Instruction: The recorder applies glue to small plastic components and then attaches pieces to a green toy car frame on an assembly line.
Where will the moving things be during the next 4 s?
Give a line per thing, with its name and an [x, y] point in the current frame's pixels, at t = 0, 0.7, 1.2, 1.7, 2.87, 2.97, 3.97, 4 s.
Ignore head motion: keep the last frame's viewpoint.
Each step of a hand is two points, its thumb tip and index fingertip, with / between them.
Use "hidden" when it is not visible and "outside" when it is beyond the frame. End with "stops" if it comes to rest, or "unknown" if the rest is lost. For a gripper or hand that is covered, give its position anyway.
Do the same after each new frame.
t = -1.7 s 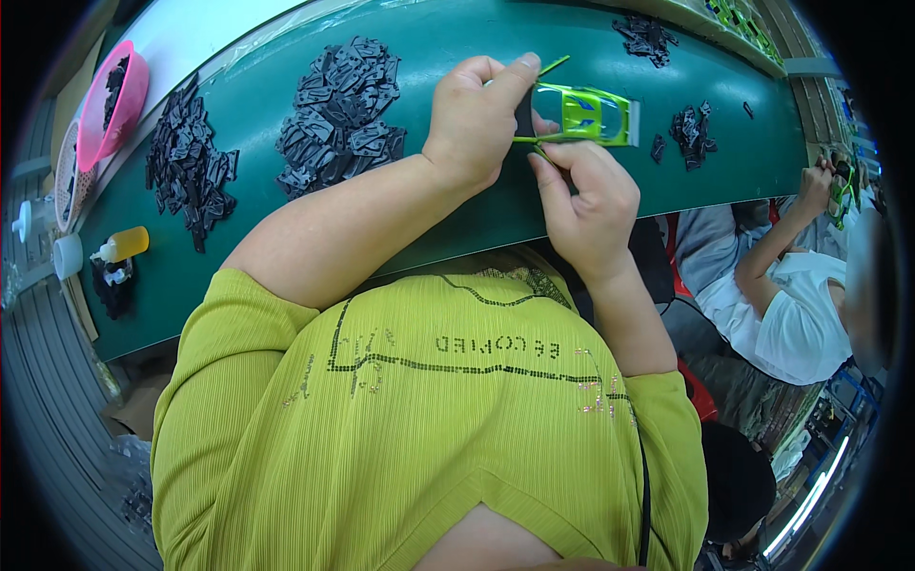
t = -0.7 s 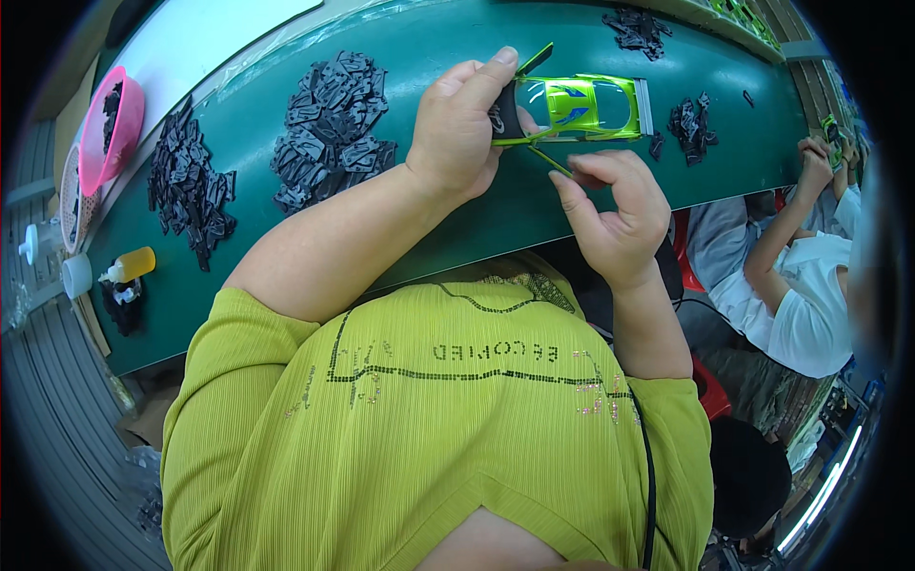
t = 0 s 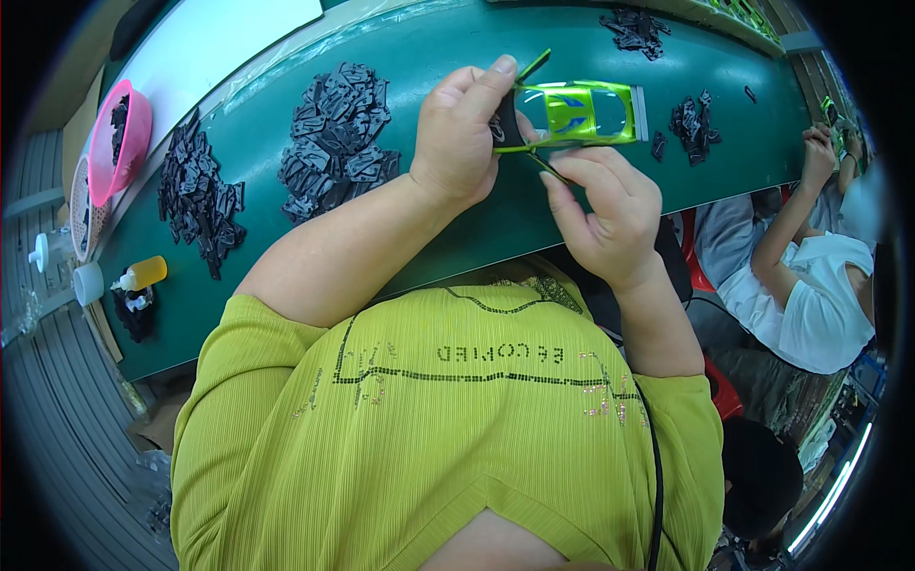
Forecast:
green toy car body: [572, 116] [556, 140] [574, 52] outside outside stops
green toy car body: hidden outside outside outside [588, 169] [589, 191] [565, 163] [562, 165]
left hand: [501, 64]/[508, 91] [521, 77]/[518, 112] [490, 60]/[485, 56] [530, 86]/[513, 67] [545, 158]/[594, 118] [542, 186]/[587, 144] [525, 137]/[527, 118] [527, 139]/[528, 121]
right hand: [556, 175]/[562, 170] [565, 172]/[563, 97] [635, 75]/[633, 55] outside [604, 146]/[577, 144] [620, 158]/[596, 157] [616, 160]/[614, 145] [597, 163]/[593, 150]

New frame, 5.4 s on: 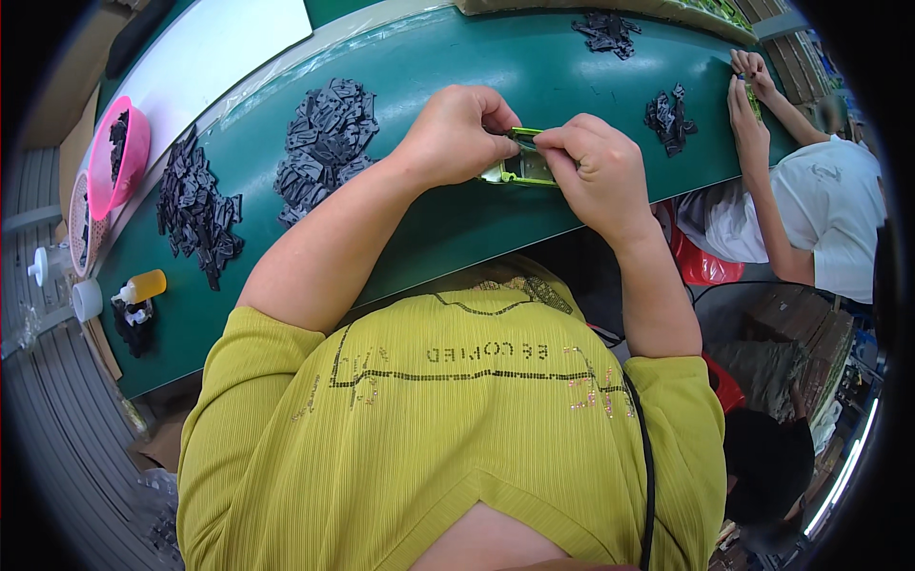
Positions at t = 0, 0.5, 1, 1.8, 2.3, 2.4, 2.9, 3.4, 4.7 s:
green toy car body: [523, 158] [520, 160] [524, 155] [506, 170] [504, 176] [501, 176] [529, 145] [542, 140] [530, 141]
left hand: [512, 147]/[508, 133] [515, 149]/[510, 135] [514, 138]/[505, 128] [496, 147]/[485, 137] [498, 147]/[488, 139] [489, 151]/[482, 143] [525, 165]/[527, 116] [522, 166]/[523, 110] [520, 157]/[533, 107]
right hand: [550, 150]/[547, 145] [543, 148]/[544, 145] [549, 139]/[557, 131] [527, 156]/[520, 146] [529, 162]/[524, 154] [526, 163]/[519, 155] [544, 138]/[548, 129] [633, 27]/[636, 17] [553, 155]/[548, 144]

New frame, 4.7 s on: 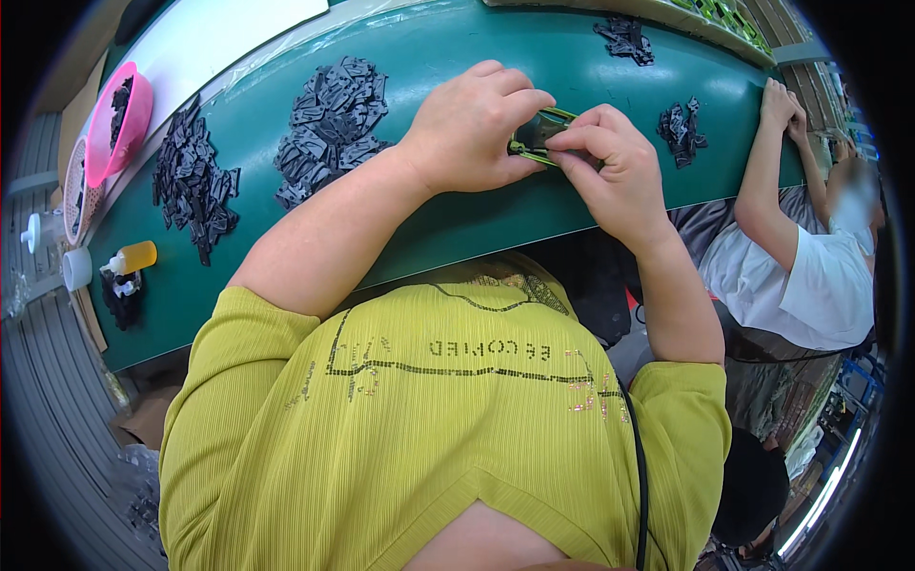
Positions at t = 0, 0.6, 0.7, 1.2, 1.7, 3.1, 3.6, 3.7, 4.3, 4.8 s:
left hand: [530, 153]/[549, 104] [530, 155]/[551, 104] [532, 155]/[550, 105] [536, 155]/[549, 103] [532, 157]/[536, 141] [533, 163]/[527, 151] [525, 162]/[528, 152] [528, 161]/[532, 151] [528, 164]/[523, 142] [536, 161]/[530, 153]
right hand: [565, 154]/[560, 142] [567, 157]/[558, 148] [567, 157]/[555, 148] [567, 155]/[548, 130] [559, 162]/[554, 132] [549, 168]/[552, 161] [558, 171]/[561, 161] [572, 164]/[573, 156] [571, 162]/[573, 150] [566, 149]/[561, 125]

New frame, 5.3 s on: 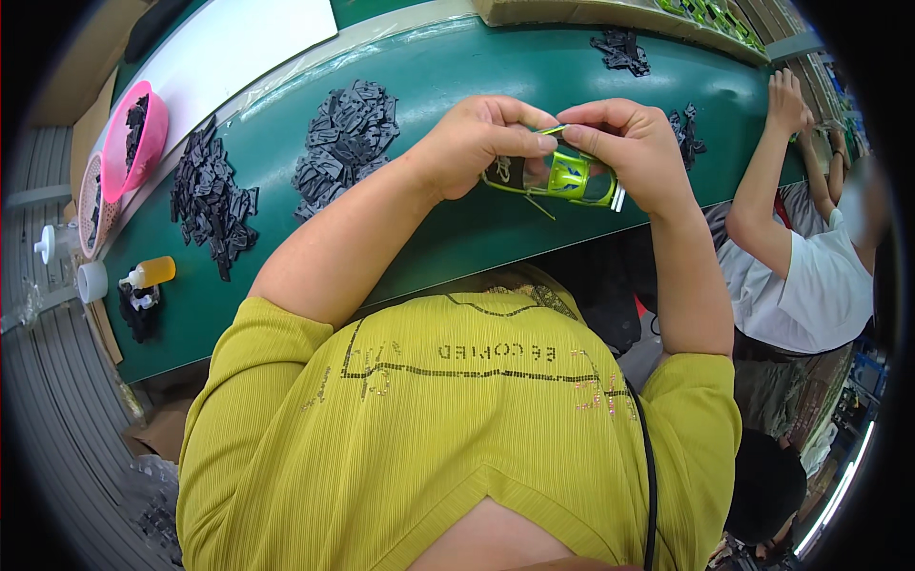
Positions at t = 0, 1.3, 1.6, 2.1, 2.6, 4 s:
green toy car body: [558, 171] [564, 143] [559, 144] [557, 146] [559, 145] [559, 114]
left hand: [549, 142]/[557, 141] [530, 165]/[542, 149] [533, 179]/[538, 166] [534, 178]/[539, 168] [532, 175]/[537, 162] [526, 149]/[531, 130]
right hand: [572, 131]/[563, 123] [592, 171]/[594, 161] [587, 143]/[578, 134] [571, 147]/[563, 130] [575, 146]/[569, 136] [572, 204]/[579, 186]

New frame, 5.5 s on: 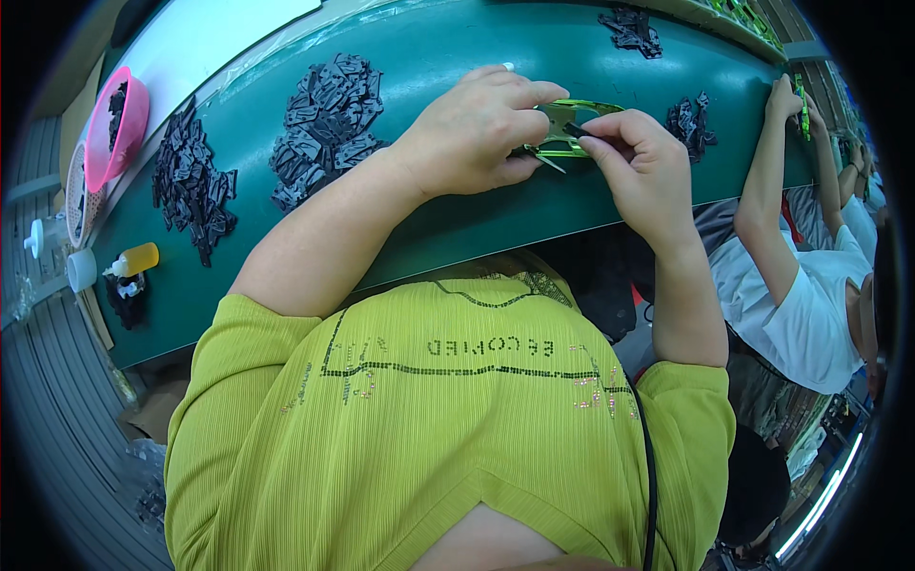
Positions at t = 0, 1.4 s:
small black plastic piece: [576, 131] [544, 153]
right hand: [592, 141]/[594, 130] [578, 168]/[562, 158]

